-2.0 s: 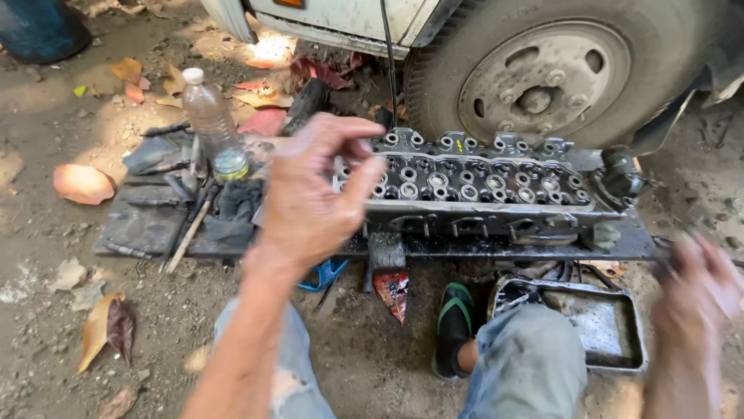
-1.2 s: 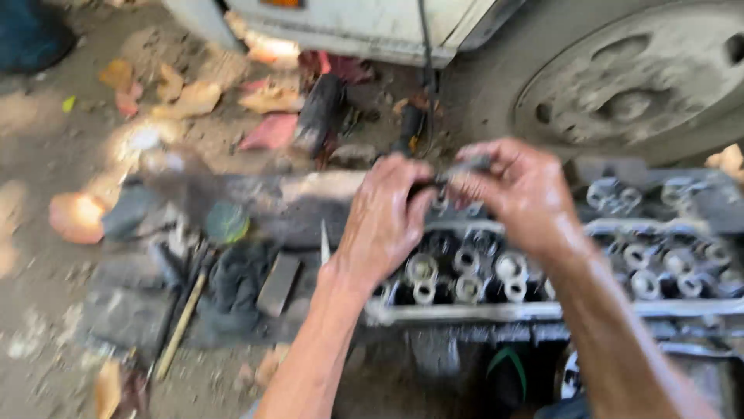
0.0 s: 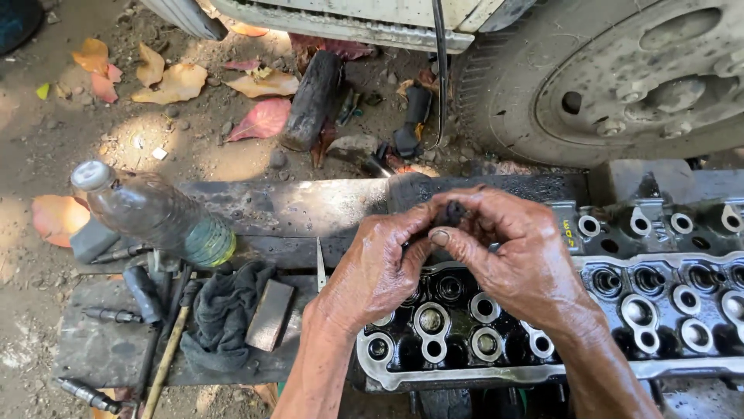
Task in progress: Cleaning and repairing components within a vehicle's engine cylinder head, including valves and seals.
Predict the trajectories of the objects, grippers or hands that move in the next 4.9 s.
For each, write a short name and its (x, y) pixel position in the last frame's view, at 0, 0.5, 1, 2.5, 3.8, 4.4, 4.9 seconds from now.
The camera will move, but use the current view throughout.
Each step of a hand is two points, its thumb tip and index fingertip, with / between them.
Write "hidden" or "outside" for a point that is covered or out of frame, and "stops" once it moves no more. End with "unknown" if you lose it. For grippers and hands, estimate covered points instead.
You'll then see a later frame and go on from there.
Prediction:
dark metal fuel injector: (449, 215) (449, 212) (441, 215) (433, 221) (466, 214) (444, 230) (434, 233)
left hand: (436, 245)/(454, 209) (426, 248)/(429, 240) (424, 243)/(435, 227) (409, 239)/(420, 232) (430, 237)/(450, 228) (418, 244)/(445, 210) (386, 252)/(398, 227)
right hand: (442, 238)/(439, 198) (439, 223)/(457, 228) (433, 222)/(455, 227) (430, 232)/(432, 231) (467, 230)/(465, 211) (446, 264)/(435, 231) (433, 235)/(431, 222)

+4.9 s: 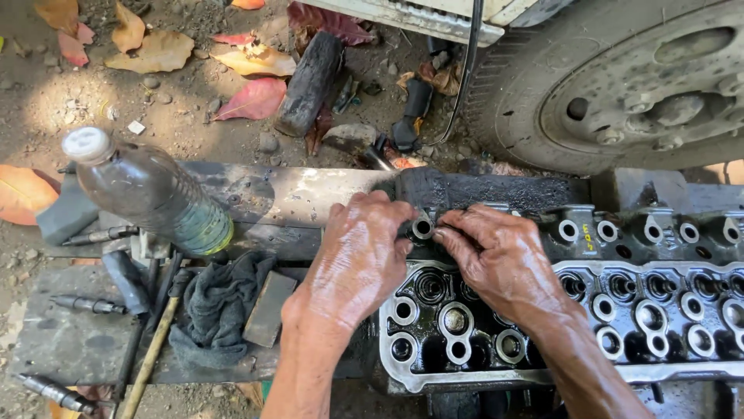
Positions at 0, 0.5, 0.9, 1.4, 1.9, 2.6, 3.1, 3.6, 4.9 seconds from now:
dark metal fuel injector: (446, 229) (447, 230) (446, 233) (451, 227) (447, 232) (434, 234) (462, 222) (452, 228) (446, 233)
left hand: (395, 246)/(408, 221) (385, 245)/(402, 229) (388, 249)/(407, 227) (394, 255)/(414, 204) (382, 250)/(385, 233) (443, 266)/(375, 187) (364, 226)/(351, 178) (387, 250)/(391, 233) (391, 269)/(384, 253)
right hand: (446, 231)/(443, 218) (451, 216)/(451, 205) (437, 237)/(439, 225) (444, 237)/(439, 213) (441, 237)/(434, 214) (428, 243)/(416, 222) (460, 222)/(464, 209) (449, 229)/(445, 223) (444, 241)/(439, 237)

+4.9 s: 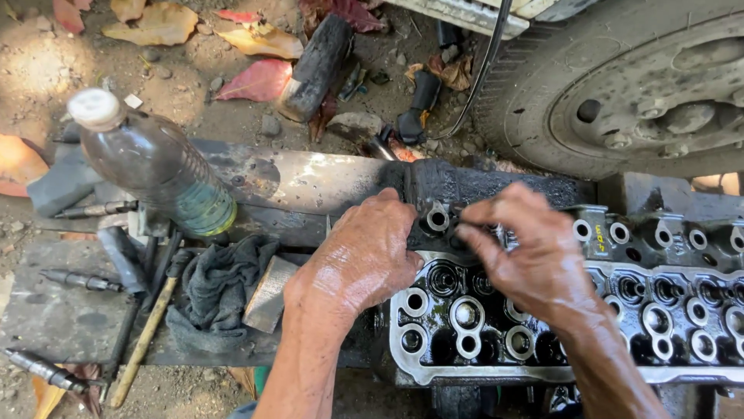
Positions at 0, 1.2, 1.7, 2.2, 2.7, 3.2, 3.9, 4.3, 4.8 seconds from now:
clear plastic bottle with white cap: (156, 166) (156, 166) (156, 166) (251, 130) (296, 241) (283, 243) (318, 201) (304, 149) (307, 169)
dark metal fuel injector: (468, 227) (480, 239) (481, 232) (490, 222) (486, 220) (487, 219) (492, 217) (483, 226) (489, 226)
left hand: (408, 260)/(401, 244) (402, 264)/(400, 248) (72, 176)/outside (268, 174)/(200, 121) (278, 286)/(315, 198) (307, 249)/(324, 208) (274, 261)/(298, 183) (341, 198)/(296, 133) (323, 208)/(286, 154)
right hand: (465, 234)/(461, 230) (463, 245)/(466, 228) (464, 237)/(465, 224) (472, 225)/(471, 211) (467, 221)/(472, 203) (467, 221)/(472, 204) (466, 222)/(472, 207) (463, 222)/(467, 211) (474, 223)/(478, 206)

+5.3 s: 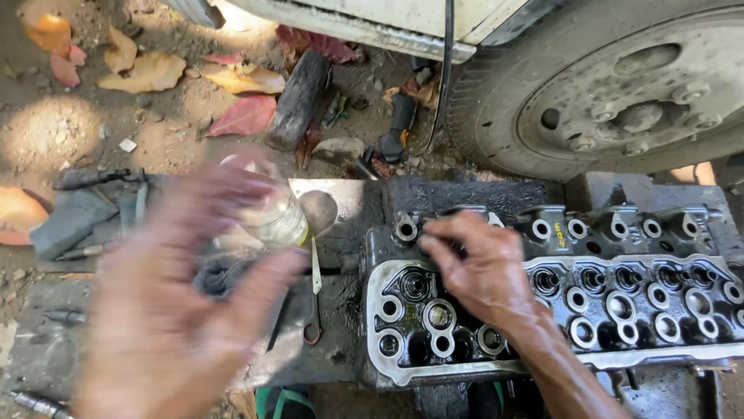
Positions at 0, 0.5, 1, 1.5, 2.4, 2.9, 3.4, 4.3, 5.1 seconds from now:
dark metal fuel injector: (444, 240) (444, 225) (444, 228) (440, 231) stops
left hand: (281, 256)/(245, 151) (351, 256)/(365, 225) (348, 256)/(356, 236) (369, 271)/(366, 260) (365, 270)/(357, 259) (369, 262)/(361, 253) (369, 260)/(366, 261) (354, 268)/(357, 250) (362, 270)/(364, 259)
right hand: (434, 230)/(438, 221) (429, 231)/(433, 217) (438, 238)/(448, 230) (433, 238)/(439, 229) (432, 234)/(441, 224) (436, 224)/(439, 209) (435, 220)/(429, 223) (425, 224)/(424, 210) (434, 227)/(431, 212)

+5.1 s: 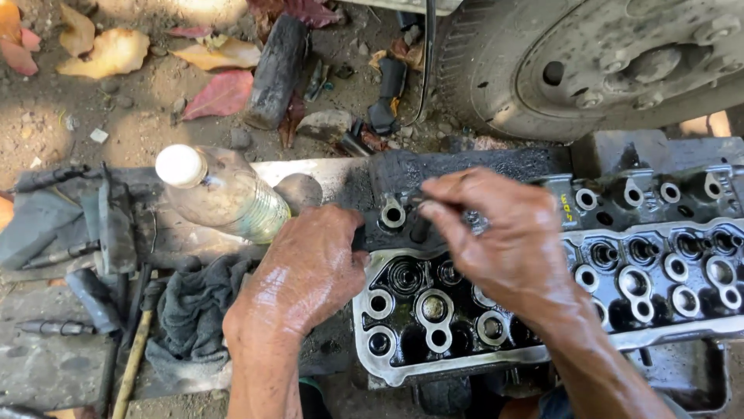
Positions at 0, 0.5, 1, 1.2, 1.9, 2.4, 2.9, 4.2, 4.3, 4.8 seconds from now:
right hand: (424, 216)/(420, 199) (428, 221)/(427, 205) (424, 228)/(421, 210) (428, 211)/(434, 197) (430, 216)/(430, 200) (424, 226)/(421, 208) (423, 231)/(420, 213) (420, 216)/(410, 195) (419, 216)/(412, 195) (425, 221)/(416, 212)

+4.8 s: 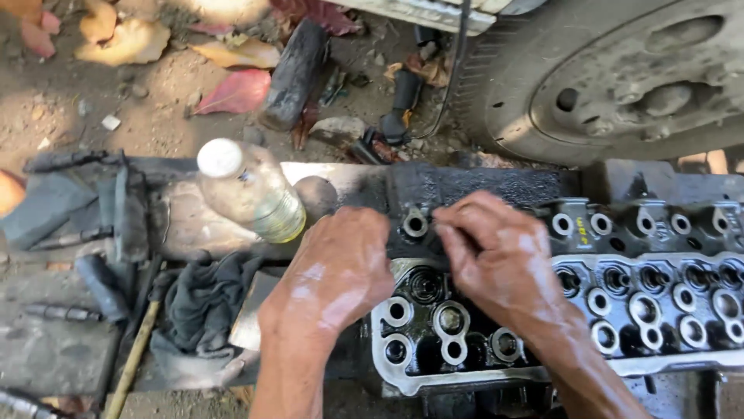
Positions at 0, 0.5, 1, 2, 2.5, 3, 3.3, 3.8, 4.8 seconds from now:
dark metal fuel injector: (456, 232) (434, 235) (446, 226) (439, 225) (437, 222) (442, 231) (439, 232) (439, 233) (474, 205)
left hand: (376, 262)/(370, 256) (363, 266)/(363, 258) (371, 259)/(372, 247) (379, 258)/(379, 247) (373, 251)/(375, 242) (377, 258)/(375, 247) (375, 261)/(373, 250) (371, 258)/(371, 256) (371, 237)/(380, 200)
right hand: (445, 231)/(437, 221) (447, 215)/(444, 207) (452, 215)/(449, 206) (434, 237)/(434, 218) (436, 243)/(423, 219) (449, 224)/(455, 219) (445, 222)/(449, 218) (446, 228)/(448, 222) (494, 185)/(502, 181)

